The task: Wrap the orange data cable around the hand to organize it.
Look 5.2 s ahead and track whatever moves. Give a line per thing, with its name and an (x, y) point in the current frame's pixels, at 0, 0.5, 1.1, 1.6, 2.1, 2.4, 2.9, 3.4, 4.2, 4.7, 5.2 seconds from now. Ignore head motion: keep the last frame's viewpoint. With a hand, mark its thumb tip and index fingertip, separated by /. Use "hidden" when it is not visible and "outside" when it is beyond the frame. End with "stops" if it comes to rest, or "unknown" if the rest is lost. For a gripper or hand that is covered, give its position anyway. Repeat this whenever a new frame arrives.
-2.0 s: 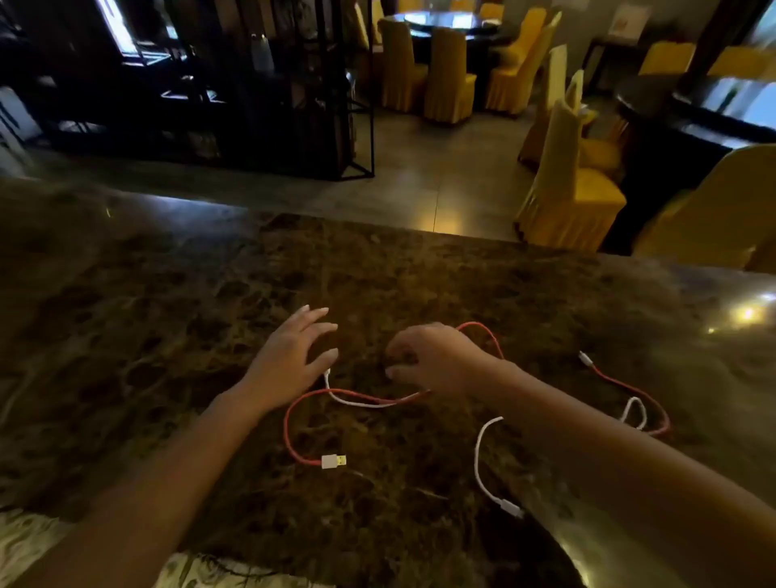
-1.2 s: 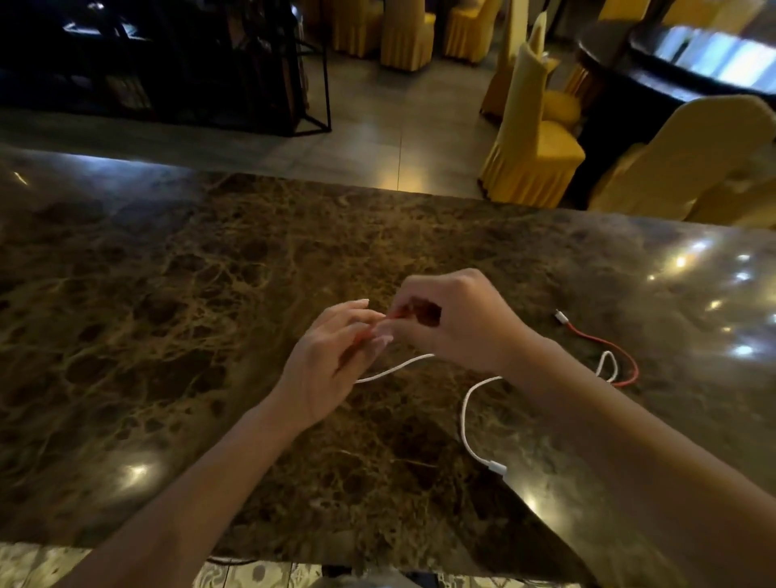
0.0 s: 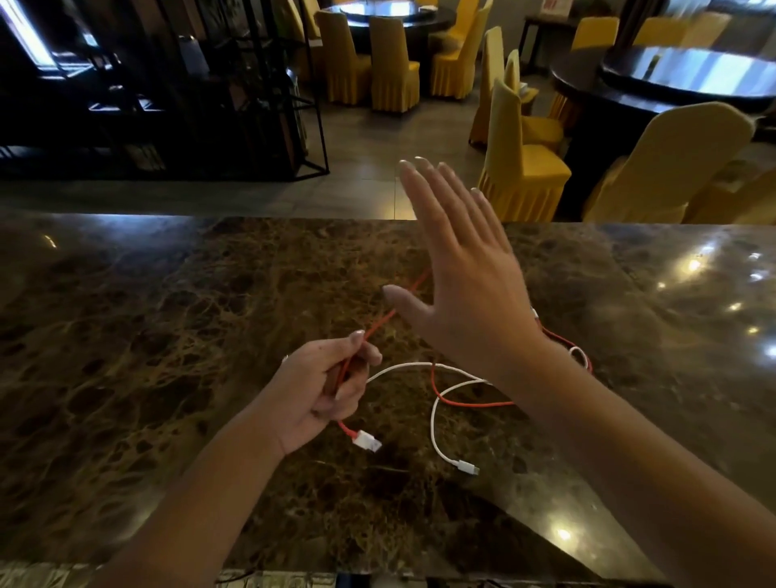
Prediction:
orange data cable: (418, 284) (466, 280) (386, 320) (394, 312) (399, 345) (389, 388) (437, 447) (421, 439) (386, 387) (438, 413) (359, 328)
left hand: (360, 334)/(379, 363) (380, 346)/(419, 370) (414, 388)/(444, 377) (418, 427)/(457, 396) (388, 351)/(394, 292) (377, 352)/(388, 308) (422, 438)/(437, 432) (446, 566)/(500, 534) (405, 346)/(455, 359) unknown
right hand: (384, 292)/(404, 180) (363, 365)/(383, 361) (401, 305)/(416, 330) (399, 288)/(408, 313) (363, 375)/(380, 416) (404, 403)/(414, 418) (397, 395)/(410, 412) (392, 397)/(407, 385) (398, 398)/(387, 407) (405, 304)/(410, 336) (373, 389)/(367, 436)

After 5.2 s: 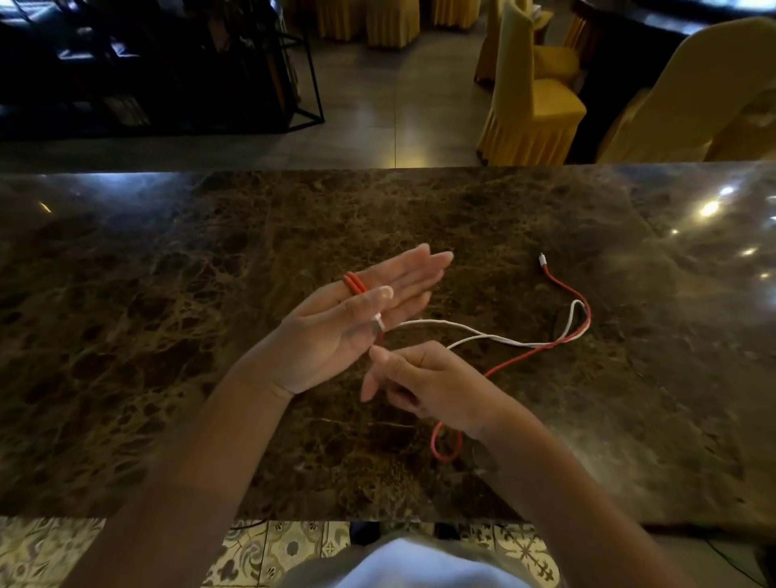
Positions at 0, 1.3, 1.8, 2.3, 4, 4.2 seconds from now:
orange data cable: (358, 286) (406, 365) (412, 341) (356, 320) (447, 422) (399, 324)
left hand: (394, 290)/(419, 266) (458, 384)/(489, 360) (416, 328)/(508, 352) (316, 245)/(404, 261) unknown
right hand: (374, 349)/(370, 397) (421, 296)/(429, 321) (387, 366)/(394, 389) (418, 357)/(416, 375) (406, 375)/(413, 383) (384, 404)/(384, 395)

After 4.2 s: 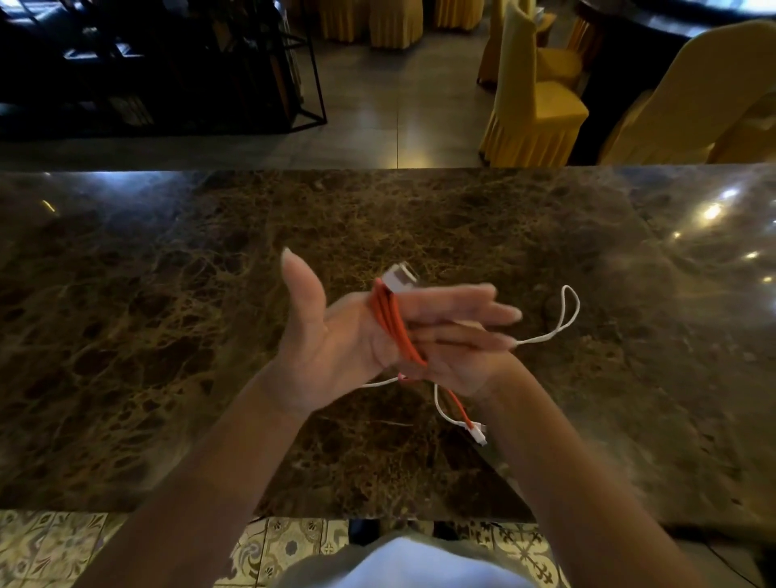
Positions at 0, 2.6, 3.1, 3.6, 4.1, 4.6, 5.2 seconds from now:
orange data cable: (394, 321) (377, 291) (359, 278) (381, 317) (384, 329) (373, 305) (390, 354)
left hand: (375, 286)/(475, 315) (299, 207)/(480, 274) (296, 227)/(396, 228) (344, 270)/(428, 271) (339, 281)/(440, 289) (309, 260)/(396, 269) (364, 316)/(417, 307)
right hand: (380, 401)/(380, 392) (375, 314)/(386, 348) (395, 329)/(389, 296) (406, 320)/(413, 351) (426, 325)/(409, 314) (369, 380)/(358, 377) (427, 350)/(404, 349)

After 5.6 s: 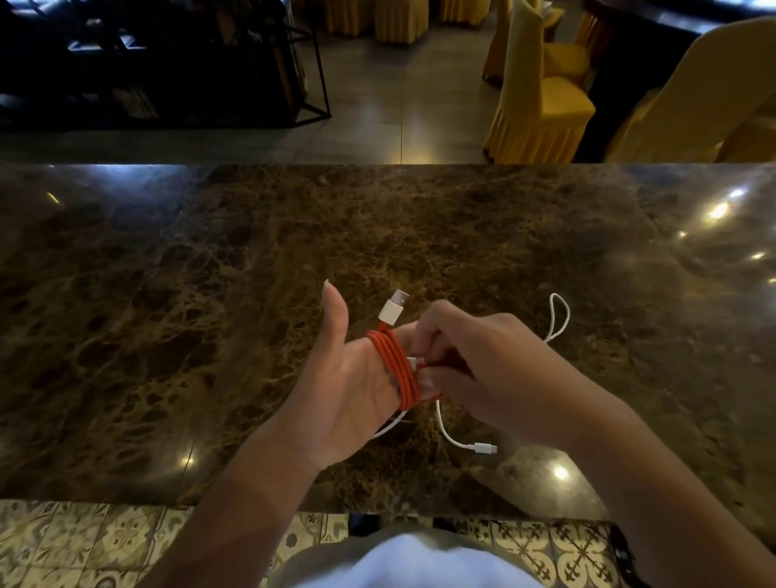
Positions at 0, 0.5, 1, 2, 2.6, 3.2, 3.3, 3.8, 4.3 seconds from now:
orange data cable: (395, 364) (391, 356) (380, 349) (371, 344) (366, 350) (387, 367) (388, 367) (391, 370) (391, 373)
left hand: (350, 293)/(452, 332) (340, 285)/(438, 318) (317, 269)/(415, 308) (343, 293)/(424, 343) (323, 294)/(394, 340) (336, 302)/(411, 319) (329, 300)/(410, 320) (345, 302)/(423, 333) (343, 304)/(423, 333)
right hand: (420, 368)/(412, 352) (419, 368)/(394, 364) (404, 370)/(390, 360) (376, 397)/(365, 394) (386, 395)/(379, 382) (415, 336)/(422, 338) (401, 341)/(414, 337) (418, 385)/(397, 366) (416, 389)/(390, 370)

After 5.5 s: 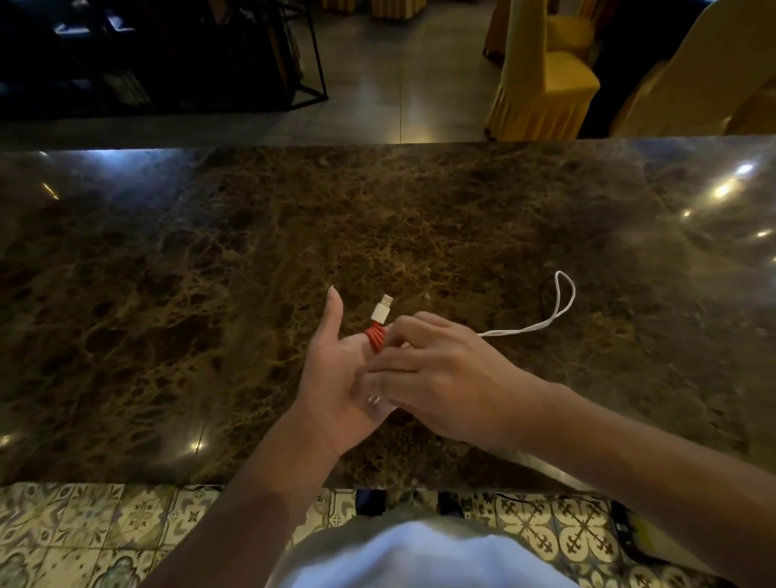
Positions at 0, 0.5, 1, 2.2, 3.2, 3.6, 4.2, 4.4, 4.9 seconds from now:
orange data cable: (376, 337) (388, 349) (411, 344) (403, 336) (372, 331) (356, 340) (399, 409) (398, 425) (420, 410)
left hand: (337, 289)/(428, 324) (330, 305)/(406, 304) (416, 308)/(444, 310) (381, 296)/(425, 303) (356, 309)/(383, 272) (327, 285)/(401, 290) (411, 380)/(462, 361) (432, 407)/(462, 387) (439, 348)/(440, 416)
right hand: (382, 389)/(361, 387) (406, 339)/(403, 336) (401, 357)/(396, 340) (394, 362)/(389, 344) (387, 357)/(388, 340) (373, 370)/(368, 351) (404, 324)/(373, 342) (401, 370)/(388, 378) (402, 342)/(412, 389)

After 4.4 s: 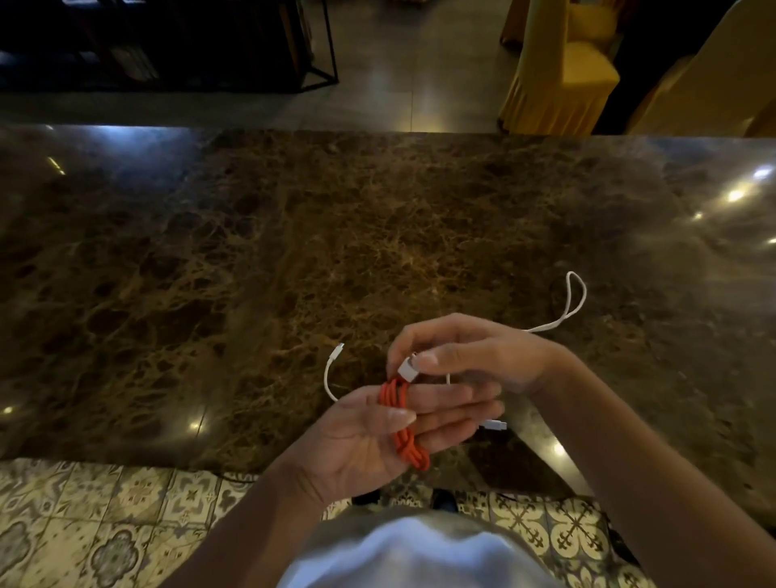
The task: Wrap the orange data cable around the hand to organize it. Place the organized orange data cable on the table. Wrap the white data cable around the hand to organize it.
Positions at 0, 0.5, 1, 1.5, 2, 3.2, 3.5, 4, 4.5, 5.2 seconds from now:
orange data cable: (401, 424) (423, 409) (446, 376) (424, 362) (299, 343) (112, 298) (110, 300) (106, 300) (88, 303) (88, 303)
white data cable: (536, 329) (536, 329) (536, 329) (536, 329) (536, 329) (536, 329) (536, 329) (536, 329) (536, 329) (490, 333)
left hand: (438, 408)/(468, 388) (447, 348)/(444, 417) (428, 336)/(440, 373) (425, 375)/(418, 399) (268, 344)/(292, 356) (65, 286)/(79, 307) (58, 287)/(56, 288) (44, 294)/(45, 291) (117, 270)/(115, 257) (390, 361)/(401, 365)
right hand: (408, 369)/(393, 375) (408, 339)/(417, 387) (446, 313)/(452, 343) (424, 292)/(439, 328) (305, 312)/(307, 323) (108, 277)/(119, 285) (97, 281)/(115, 264) (95, 277)/(117, 260) (166, 244)/(165, 218) (410, 405)/(411, 393)

